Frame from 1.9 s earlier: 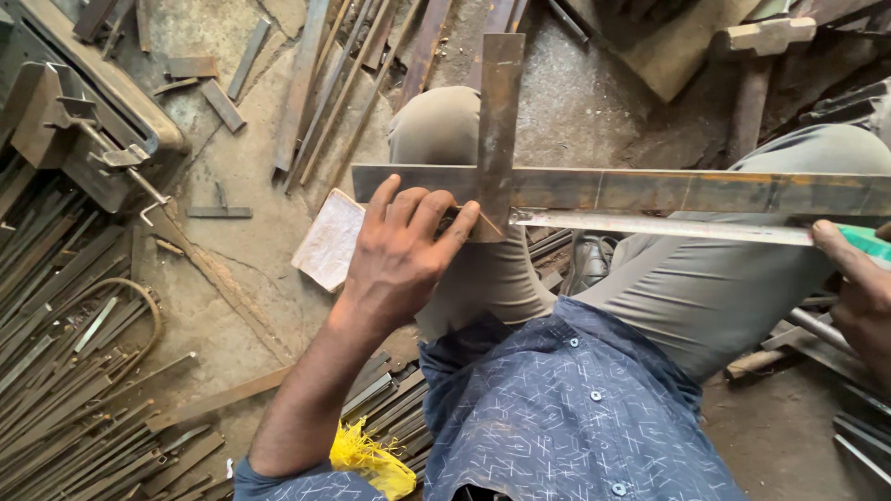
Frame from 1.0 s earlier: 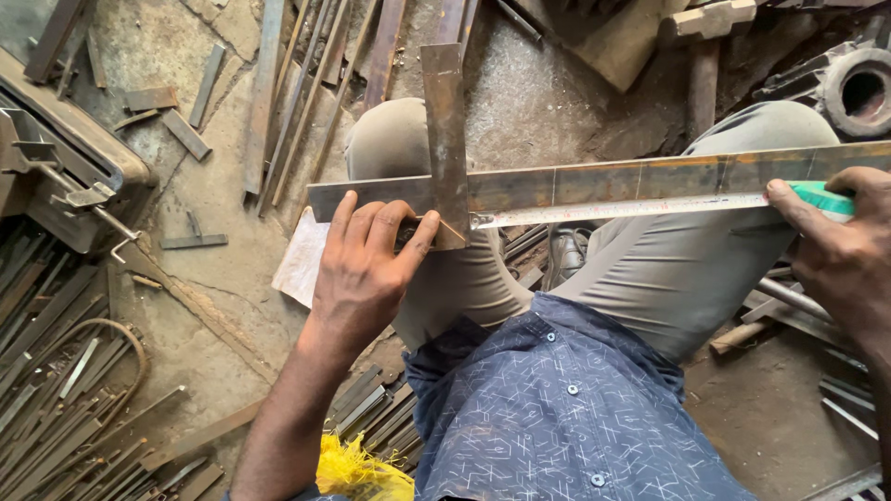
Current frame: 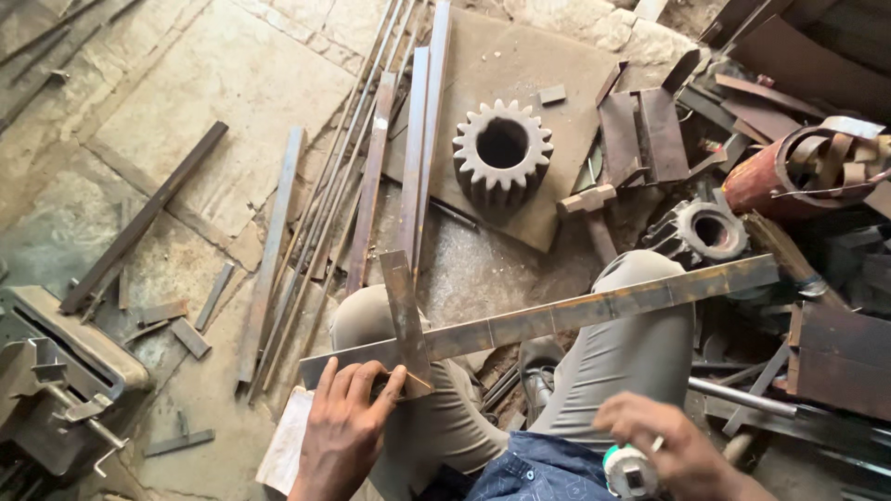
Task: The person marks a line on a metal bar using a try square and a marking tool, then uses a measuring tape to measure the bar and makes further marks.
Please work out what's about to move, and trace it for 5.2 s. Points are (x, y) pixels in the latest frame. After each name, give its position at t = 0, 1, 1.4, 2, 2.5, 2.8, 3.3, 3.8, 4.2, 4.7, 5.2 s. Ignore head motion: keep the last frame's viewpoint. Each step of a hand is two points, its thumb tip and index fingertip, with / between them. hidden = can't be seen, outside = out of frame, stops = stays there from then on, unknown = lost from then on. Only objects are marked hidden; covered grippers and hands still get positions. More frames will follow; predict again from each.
metal try square: (406, 334) (411, 323) (411, 325) (410, 324) (412, 325) (415, 326) (334, 335) (516, 362) (451, 332) (420, 334) (411, 336)
flat steel bar with chalk marks: (550, 320) (537, 317) (531, 324) (533, 323) (522, 325) (540, 318) (554, 329) stops
green and white measuring tape: (629, 472) (629, 472) (629, 472) (629, 472) (629, 472) (629, 472) (601, 472) (588, 398) (544, 455) (575, 341) (572, 332)
white chalk marking stick: (657, 444) (473, 337) (461, 338) (461, 337) (475, 391) (613, 408) (619, 415) (627, 423) (561, 463) (612, 349) (608, 330)
left hand: (381, 405)/(398, 367) (385, 396)/(398, 359) (390, 400)/(398, 363) (389, 398)/(397, 364) (391, 399)/(399, 362) (390, 399)/(396, 356) (404, 402)/(358, 362) (539, 434)/(523, 379) (461, 408)/(462, 345) (433, 414)/(433, 357) (420, 416)/(423, 349)
right hand: (617, 432)/(611, 437) (464, 338)/(455, 327) (452, 339)/(445, 328) (454, 337)/(443, 325) (465, 394)/(453, 389) (591, 419)/(586, 429) (627, 475)/(603, 440) (576, 415)/(599, 383) (528, 468)/(523, 425) (583, 324)/(577, 314) (585, 308)/(563, 307)

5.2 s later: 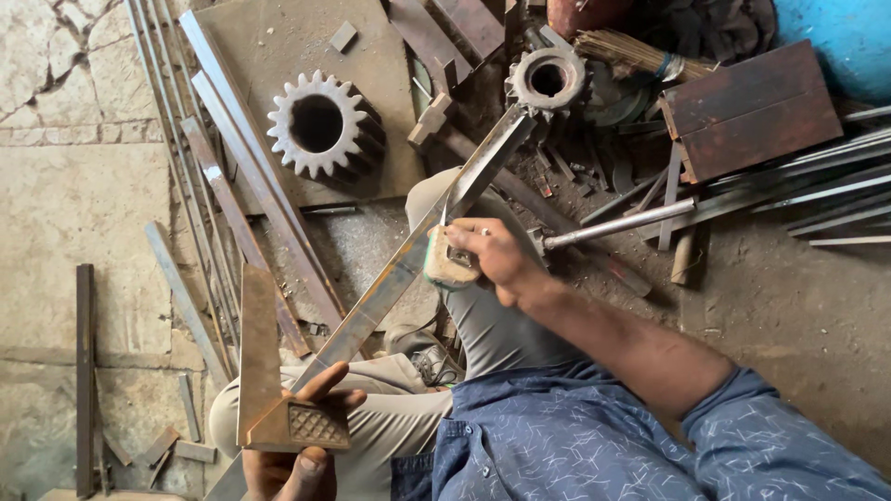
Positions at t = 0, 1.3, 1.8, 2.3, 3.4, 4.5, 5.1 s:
metal try square: (262, 387) (185, 456) (177, 483) (200, 461) outside (257, 391) (261, 395)
flat steel bar with chalk marks: (376, 302) (376, 302) (376, 302) (376, 302) (376, 302) (354, 322) (350, 327)
green and white measuring tape: (451, 259) (456, 279) (430, 405) (407, 363) (512, 245) (530, 174) (499, 182)
white chalk marking stick: (484, 234) (522, 252) (475, 380) hidden hidden hidden hidden
left hand: (310, 451)/(290, 386) (258, 482)/(215, 433) (276, 463)/(216, 460) (281, 464)/(236, 444) outside (285, 459)/(272, 428) (287, 464)/(272, 429)
right hand: (451, 229)/(434, 240) (478, 252)/(469, 236) (456, 395)/(420, 387) (455, 344)/(411, 345) (555, 238)/(499, 231) (555, 173)/(525, 165) (529, 183)/(506, 182)

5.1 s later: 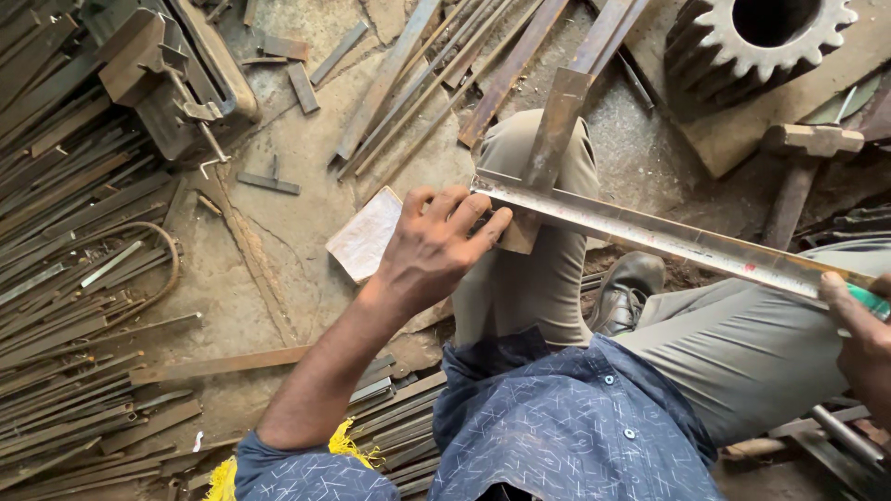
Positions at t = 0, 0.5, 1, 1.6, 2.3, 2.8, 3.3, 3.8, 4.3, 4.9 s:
flat steel bar with chalk marks: (682, 244) (685, 245) (684, 244) (684, 245) (710, 247) (718, 250) (723, 249) (721, 250) (689, 245) (680, 245)
green and white measuring tape: (866, 303) (872, 296) (870, 294) (877, 296) outside outside outside outside outside (873, 300)
right hand: (829, 318)/(811, 290) (838, 312)/(821, 278) (846, 305)/(825, 271) (838, 312)/(830, 280) (889, 336)/(868, 357) (890, 321)/(858, 323) (890, 360)/(874, 319) outside/(877, 317) (862, 338)/(848, 293) (853, 331)/(836, 286)

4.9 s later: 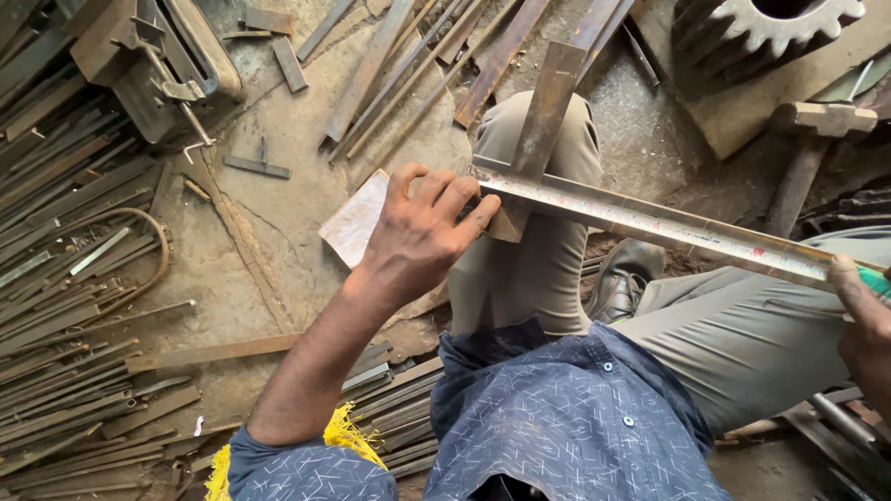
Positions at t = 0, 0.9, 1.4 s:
flat steel bar with chalk marks: (679, 230) (702, 234) (722, 236)
green and white measuring tape: (871, 283) outside outside
right hand: (850, 314)/(835, 269) (868, 338)/(861, 313) (880, 345)/(868, 332)

